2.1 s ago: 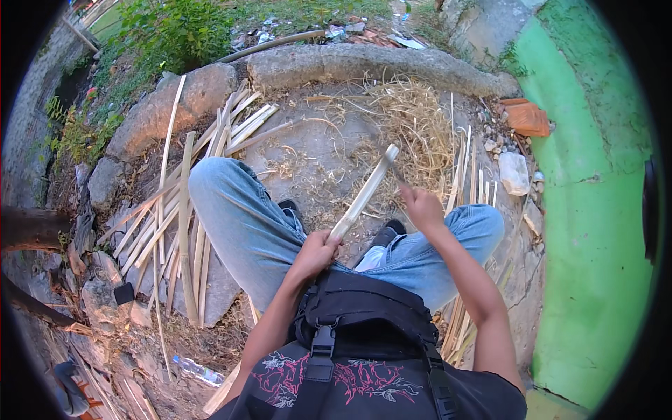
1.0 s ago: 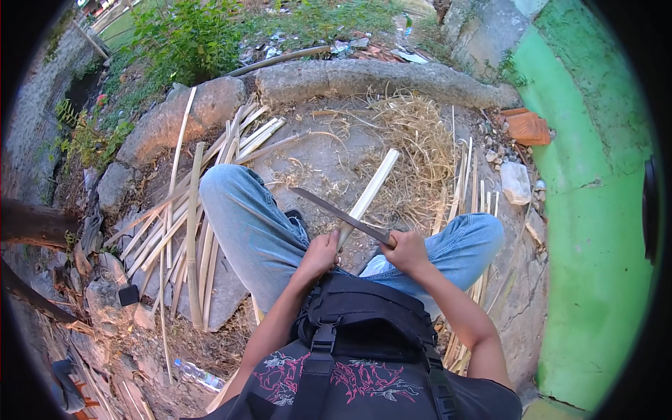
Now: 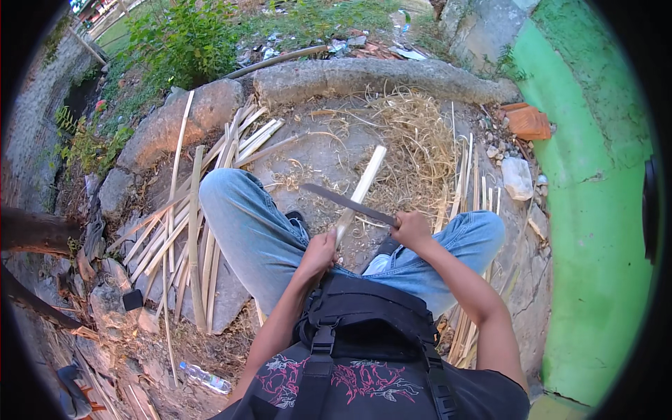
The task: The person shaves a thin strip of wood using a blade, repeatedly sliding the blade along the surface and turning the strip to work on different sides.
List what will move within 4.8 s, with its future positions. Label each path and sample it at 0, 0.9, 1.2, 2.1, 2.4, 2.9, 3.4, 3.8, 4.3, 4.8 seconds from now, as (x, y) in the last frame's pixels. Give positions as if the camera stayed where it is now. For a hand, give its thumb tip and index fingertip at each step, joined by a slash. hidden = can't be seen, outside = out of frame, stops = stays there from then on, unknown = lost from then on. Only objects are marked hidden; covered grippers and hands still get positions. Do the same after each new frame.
machete with wooden handle: (353, 205) (368, 164) (374, 164) (377, 158) (369, 162) (389, 148) (419, 150) (332, 219) (361, 177) (399, 156)
right hand: (392, 222)/(398, 222) (393, 206)/(397, 207) (399, 201)/(404, 202) (395, 198)/(400, 203) (392, 204)/(397, 208) (402, 185)/(408, 188) (418, 188)/(421, 196) (376, 235)/(384, 238) (390, 207)/(396, 211) (410, 187)/(413, 191)

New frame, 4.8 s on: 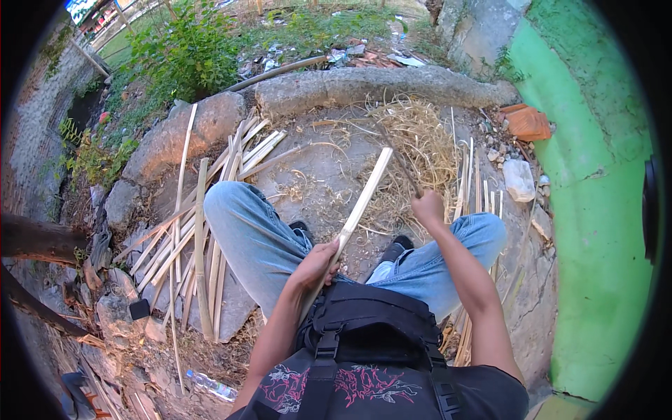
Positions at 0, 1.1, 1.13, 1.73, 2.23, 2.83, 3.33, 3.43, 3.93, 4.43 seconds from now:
machete with wooden handle: (401, 163) (329, 221) (329, 218) (384, 196) (416, 175) (325, 228) (356, 192) (337, 217) (382, 191) (414, 162)
left hand: (338, 235)/(339, 255) (348, 245)/(343, 253) (349, 245)/(343, 253) (336, 248)/(337, 259) (339, 254)/(340, 265) (340, 255)/(334, 259) (339, 254)/(333, 259) (341, 253)/(334, 259) (336, 255)/(332, 265) (338, 248)/(339, 258)
right hand: (413, 193)/(416, 197) (372, 234)/(376, 232) (372, 234)/(376, 232) (399, 215)/(404, 220) (420, 197)/(422, 199) (371, 248)/(377, 248) (384, 225)/(391, 226) (381, 235)/(387, 234) (396, 213)/(401, 212) (404, 196)/(411, 210)

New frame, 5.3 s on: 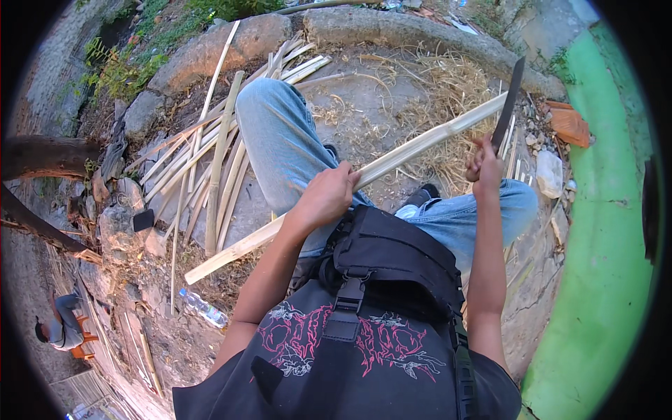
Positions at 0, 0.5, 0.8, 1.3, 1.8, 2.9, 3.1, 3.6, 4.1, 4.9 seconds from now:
flat bamboo strip: (372, 171) (380, 158) (385, 153) (388, 146) (392, 146) (392, 138) (392, 141) (383, 132) (382, 138) (381, 138)
machete with wooden handle: (506, 113) (403, 132) (379, 148) (373, 146) (371, 147) (403, 125) (447, 117) (474, 124) (398, 122) (412, 120)
left hand: (358, 177)/(348, 173) (372, 169)/(364, 167) (369, 173)/(359, 178) (367, 173)/(360, 180) (363, 168)/(357, 185) (357, 166)/(353, 184) (359, 172)/(354, 186) (357, 159)/(358, 179) (358, 159)/(354, 182) (354, 160)/(350, 184)
right hand: (487, 130)/(481, 147) (424, 172)/(439, 187) (406, 182)/(418, 190) (412, 177)/(413, 178) (406, 184)/(411, 186) (436, 160)/(437, 160) (459, 151)/(460, 154) (460, 148)/(459, 158) (417, 162)/(420, 167) (414, 159)/(419, 159)

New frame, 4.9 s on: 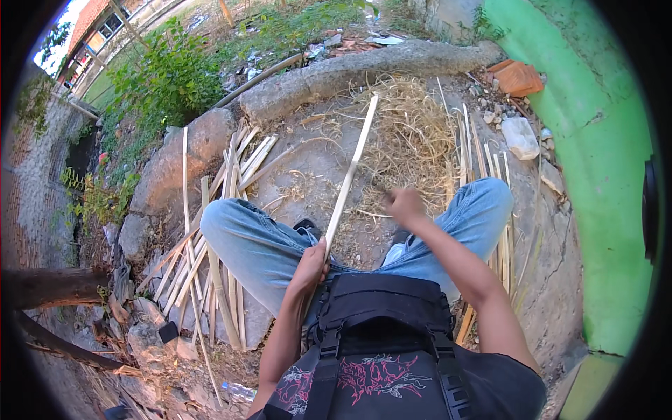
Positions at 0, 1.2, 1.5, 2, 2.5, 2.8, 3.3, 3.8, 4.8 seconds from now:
flat bamboo strip: (339, 205) (349, 208) (346, 208) (344, 214) (344, 210) (345, 209) (351, 206) (350, 212) (356, 245)
machete with wooden handle: (363, 172) (425, 126) (405, 139) (357, 165) (349, 172) (407, 137) (432, 129) (325, 229) (491, 138)
left hand: (322, 234)/(328, 257) (327, 238)/(330, 261) (327, 236)/(328, 259) (343, 264)/(324, 264) (342, 264)/(325, 263) (340, 265)/(325, 266) (334, 238)/(336, 262) (342, 245)/(343, 257) (298, 306)/(297, 288)
right hand: (379, 207)/(384, 205) (422, 165)/(425, 177) (398, 179)/(406, 194) (390, 193)/(392, 193) (385, 198)/(387, 197) (421, 156)/(423, 159) (421, 168)/(426, 178) (370, 239)/(378, 235) (463, 170)/(458, 183)

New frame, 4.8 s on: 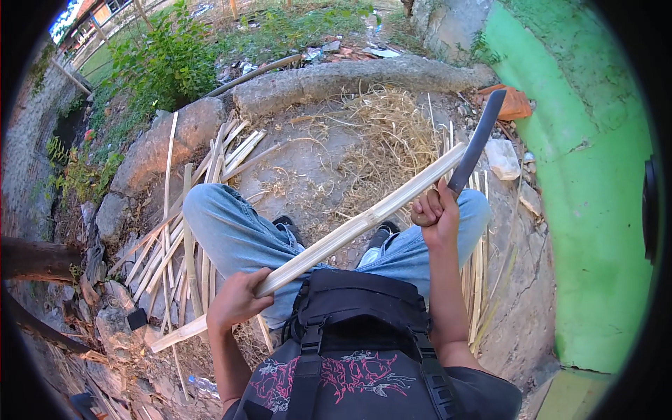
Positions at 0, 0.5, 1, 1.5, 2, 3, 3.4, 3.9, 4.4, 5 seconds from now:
flat bamboo strip: (336, 239) (349, 245) (335, 271) (294, 265) (325, 261) (308, 260) (254, 253) (255, 203) (277, 199) (117, 254)
machete with wooden handle: (475, 149) (511, 181) (515, 199) (496, 213) (501, 210) (487, 206) (505, 188) (360, 204) (380, 208) (497, 154)
left hand: (274, 297)/(273, 279) (267, 289)/(259, 272) (267, 309)/(266, 292) (265, 284)/(261, 257) (273, 293)/(268, 265) (265, 286)/(259, 262) (267, 257)/(264, 234) (311, 247)/(320, 219) (257, 211)/(288, 184) (46, 260)/(39, 244)
right hand: (445, 177)/(440, 188) (458, 206)/(457, 200) (470, 217)/(463, 193) (471, 212)/(465, 200) (468, 216)/(468, 209) (451, 216)/(457, 206) (473, 211)/(476, 197) (402, 266)/(401, 227) (412, 280)/(408, 245) (479, 227)/(490, 202)

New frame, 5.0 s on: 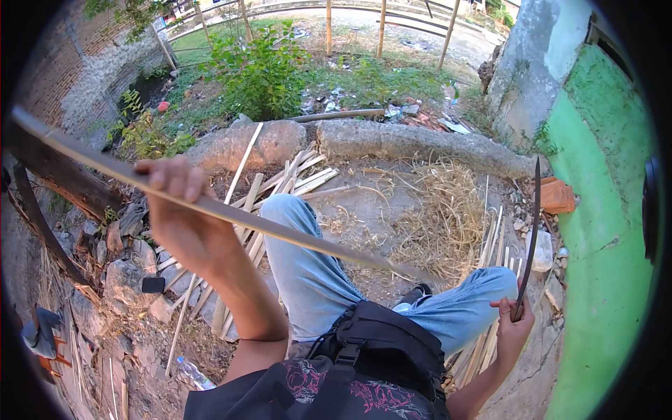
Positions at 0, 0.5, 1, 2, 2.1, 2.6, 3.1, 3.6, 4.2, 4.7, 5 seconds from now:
flat bamboo strip: (226, 212) (181, 159) (222, 145) (393, 273) (393, 273) (378, 289) (379, 256) (391, 264) (385, 264) (388, 257) (388, 255)
machete with wooden handle: (533, 236) (507, 241) (498, 253) (366, 264) (363, 263) (465, 230) (424, 238) (365, 262) (405, 224) (363, 252) (363, 252)
left hand: (143, 179)/(143, 161) (48, 103)/(77, 58) (243, 52)/(237, 37) (361, 301)/(355, 302) (361, 302)/(355, 302) (349, 312)/(341, 313) (352, 286)/(345, 298) (367, 270)/(361, 293) (364, 271)/(359, 293) (363, 268)/(359, 292) (367, 273)/(365, 288)
right hand: (506, 294)/(519, 276) (484, 296)/(491, 286) (487, 295)/(491, 310) (401, 303)/(419, 296) (400, 301)/(418, 294) (459, 247)/(459, 267) (433, 276)/(438, 288) (398, 288)/(419, 293) (410, 260)/(417, 278) (387, 277)/(403, 288) (387, 277)/(403, 287)

